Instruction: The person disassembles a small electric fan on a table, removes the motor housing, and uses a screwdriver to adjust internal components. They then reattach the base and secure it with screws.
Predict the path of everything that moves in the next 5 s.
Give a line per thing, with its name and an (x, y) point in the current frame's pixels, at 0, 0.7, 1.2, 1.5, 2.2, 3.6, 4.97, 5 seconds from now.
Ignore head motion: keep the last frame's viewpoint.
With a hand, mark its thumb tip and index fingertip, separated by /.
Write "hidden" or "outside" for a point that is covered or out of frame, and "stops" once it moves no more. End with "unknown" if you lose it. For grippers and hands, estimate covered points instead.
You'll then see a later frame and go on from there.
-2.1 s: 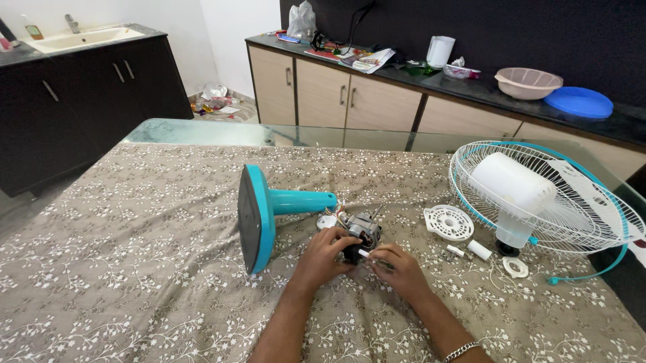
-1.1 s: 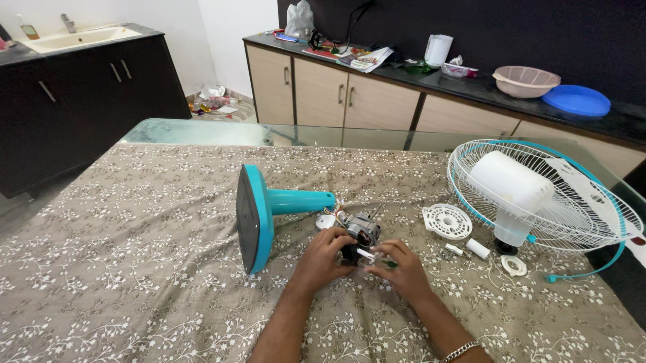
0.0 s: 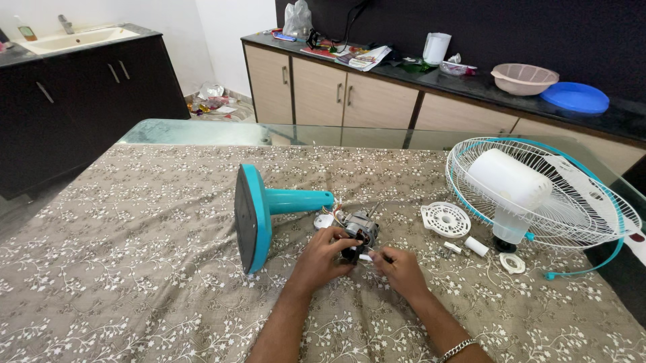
green-handled screwdriver: (385, 257) (447, 241) (421, 240) (398, 256) (419, 245) (362, 252) (398, 252) (399, 251)
white plastic knob: (365, 258) (433, 231) (432, 239) (432, 245) stops
black plastic gearbox cover: (350, 253) (367, 255) (373, 253) (383, 253) (412, 244) stops
left hand: (352, 269)/(356, 243) (359, 275)/(366, 247) (365, 275)/(368, 247) (371, 283)/(373, 245) (302, 316)/(318, 282) (350, 263)/(330, 239) (340, 253)/(332, 229) (341, 253)/(332, 229)
right hand: (370, 255)/(375, 264) (434, 238)/(443, 234) (402, 242)/(403, 234) (381, 261)/(381, 255) (410, 249)/(418, 238) (352, 258)/(355, 249) (384, 245)/(378, 236) (387, 244)/(379, 237)

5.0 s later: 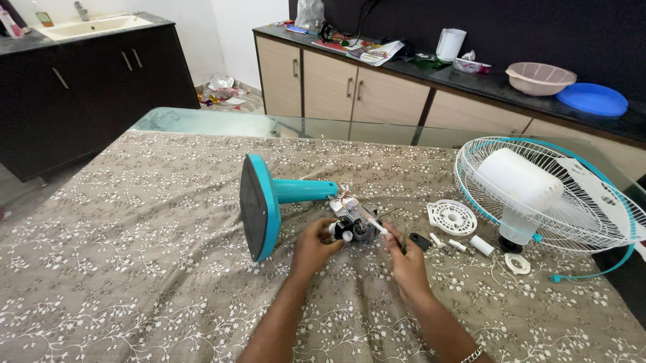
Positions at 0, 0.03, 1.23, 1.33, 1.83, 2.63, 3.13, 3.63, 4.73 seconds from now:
metal fan motor: (358, 227) (359, 227) (363, 219) (363, 219) (363, 222) (361, 224) (354, 223) (348, 227) (346, 205)
green-handled screwdriver: (402, 245) (403, 245) (402, 264) (412, 260) (426, 251) (448, 236) hidden hidden hidden
thin white plastic shaft: (378, 226) (380, 226) (398, 233) (408, 227) (434, 239) (427, 238) stops
small white plastic gear: (347, 236) (347, 236) hidden hidden hidden hidden (437, 247) stops
white wired motor bracket: (341, 207) (341, 207) (341, 207) (341, 207) (341, 207) (341, 207) (341, 207) (317, 200) (314, 191)
left hand: (344, 244)/(337, 221) (345, 245)/(337, 221) (391, 261)/(386, 247) (388, 254)/(378, 241) (350, 228)/(345, 226) (339, 225)/(333, 229) (227, 169)/(218, 159) (230, 168)/(239, 172) (229, 169)/(247, 180)
right hand: (388, 238)/(382, 229) (391, 237)/(383, 230) (407, 238)/(394, 246) (417, 235)/(404, 236) (432, 237)/(442, 229) (437, 231)/(440, 228) (346, 241)/(354, 208) (344, 241)/(332, 239) (348, 218)/(358, 191)

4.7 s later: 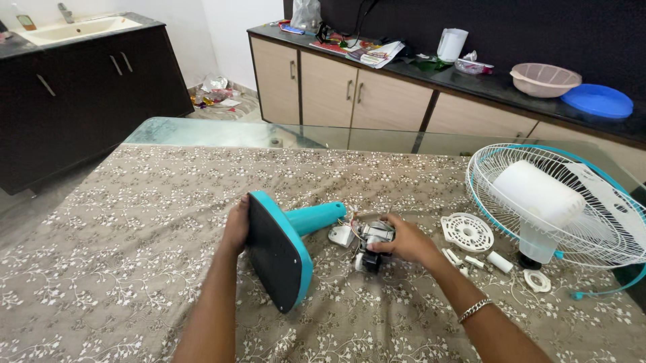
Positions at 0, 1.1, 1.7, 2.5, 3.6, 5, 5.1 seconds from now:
teal fan base with black underside: (281, 245) (365, 229) (374, 243) (384, 248) (386, 252) stops
metal fan motor: (374, 246) (384, 183) (408, 219) stops
green-handled screwdriver: hidden hidden (448, 183) (366, 260) (359, 282) (348, 266) (348, 264)
white wired motor bracket: (341, 236) (351, 192) (369, 220) stops
left hand: (243, 196)/(261, 206) (313, 226)/(322, 227) (327, 234)/(324, 223) (345, 248)/(333, 228) stops
right hand: (371, 251)/(381, 220) (387, 191)/(382, 175) (440, 190)/(442, 167) (358, 265)/(360, 248) (360, 285)/(358, 282) (351, 297)/(342, 289) (349, 292)/(342, 285)

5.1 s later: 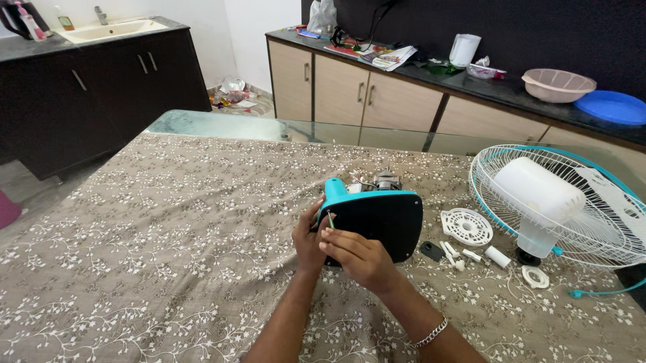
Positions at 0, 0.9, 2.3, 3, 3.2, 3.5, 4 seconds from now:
green-handled screwdriver: (332, 225) (339, 233) (338, 229) (339, 236) (339, 236) (338, 230) (340, 240)
right hand: (333, 251)/(325, 242) (340, 248)/(332, 240) (336, 258)/(332, 251) stops

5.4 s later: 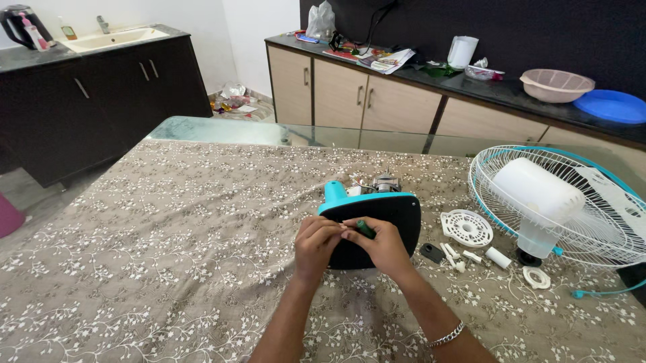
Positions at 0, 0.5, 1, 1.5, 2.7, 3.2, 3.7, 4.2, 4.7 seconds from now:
teal fan base with black underside: (370, 223) (370, 224) (367, 229) (368, 229) (369, 194) (367, 194) (369, 194) stops
green-handled screwdriver: (362, 228) (384, 220) (442, 269) (448, 275) (372, 249) (373, 252) (371, 258) (367, 256) (363, 257)
left hand: (343, 231)/(339, 228) (345, 230)/(344, 225) (339, 224)/(317, 207) (343, 251)/(328, 235) (330, 224)/(334, 218) (325, 222)/(332, 213) (327, 222)/(331, 212) (327, 222)/(329, 211) (334, 224)/(333, 213)
right hand: (346, 232)/(346, 224) (363, 225)/(363, 221) (434, 283)/(435, 276) (438, 283)/(439, 277) (363, 250)/(367, 243) (363, 255)/(370, 247) (358, 257)/(363, 251) (354, 258)/(364, 249) (350, 266)/(354, 258)

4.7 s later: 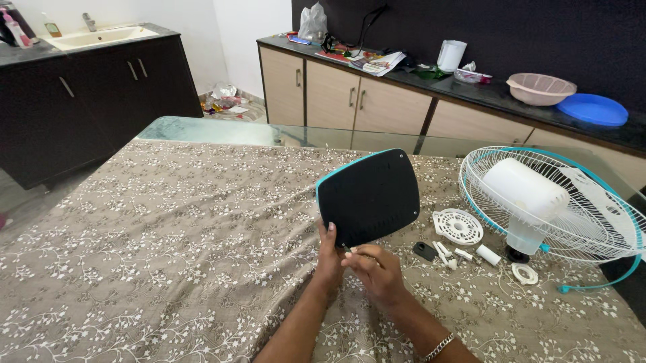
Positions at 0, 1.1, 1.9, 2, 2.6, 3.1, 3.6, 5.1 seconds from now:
teal fan base with black underside: (367, 198) (368, 201) (369, 202) (369, 201) (369, 203) (369, 203) (369, 201) (378, 210)
left hand: (330, 224)/(328, 214) (328, 223)/(325, 214) (330, 224)/(332, 211) (329, 221)/(331, 210) (330, 224)/(331, 212) (329, 223)/(327, 215) (330, 222)/(330, 211) (343, 229)/(340, 219)
right hand: (345, 266)/(350, 257) (346, 265)/(348, 255) (352, 267)/(353, 261) (357, 267)/(356, 261) (351, 271)/(351, 265) (355, 269)/(355, 262) (353, 273)/(354, 264) (350, 251)/(358, 256)

